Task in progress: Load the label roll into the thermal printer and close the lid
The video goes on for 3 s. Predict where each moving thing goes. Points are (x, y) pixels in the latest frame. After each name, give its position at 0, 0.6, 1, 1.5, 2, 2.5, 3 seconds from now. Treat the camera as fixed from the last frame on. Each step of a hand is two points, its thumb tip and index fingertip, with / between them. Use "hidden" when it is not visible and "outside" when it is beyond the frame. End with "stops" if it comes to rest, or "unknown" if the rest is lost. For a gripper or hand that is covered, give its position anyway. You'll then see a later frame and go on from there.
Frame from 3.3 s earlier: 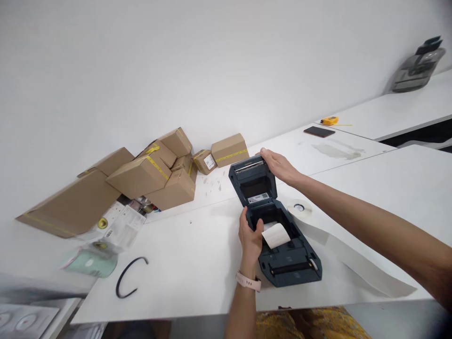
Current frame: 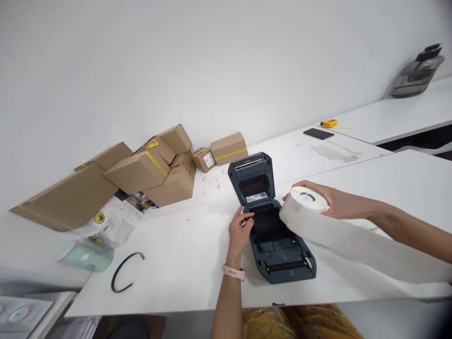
dark thermal printer's lid: (252, 179) (252, 179) (252, 179) (252, 179) (252, 179) (275, 224) (277, 235)
large white label roll: (304, 210) (267, 227) (264, 226) (264, 226) (269, 226) hidden hidden
left hand: (252, 219)/(255, 215) (250, 220)/(254, 215) (252, 220)/(254, 214) (254, 219)/(255, 213) (249, 227)/(249, 219) (236, 228)/(232, 213) (264, 243)/(241, 228)
right hand: (311, 216)/(290, 195) (277, 236)/(256, 219) (270, 238)/(255, 218) (268, 239)/(253, 216) (274, 142)/(262, 145) (297, 202)/(275, 209) (294, 231)/(291, 211)

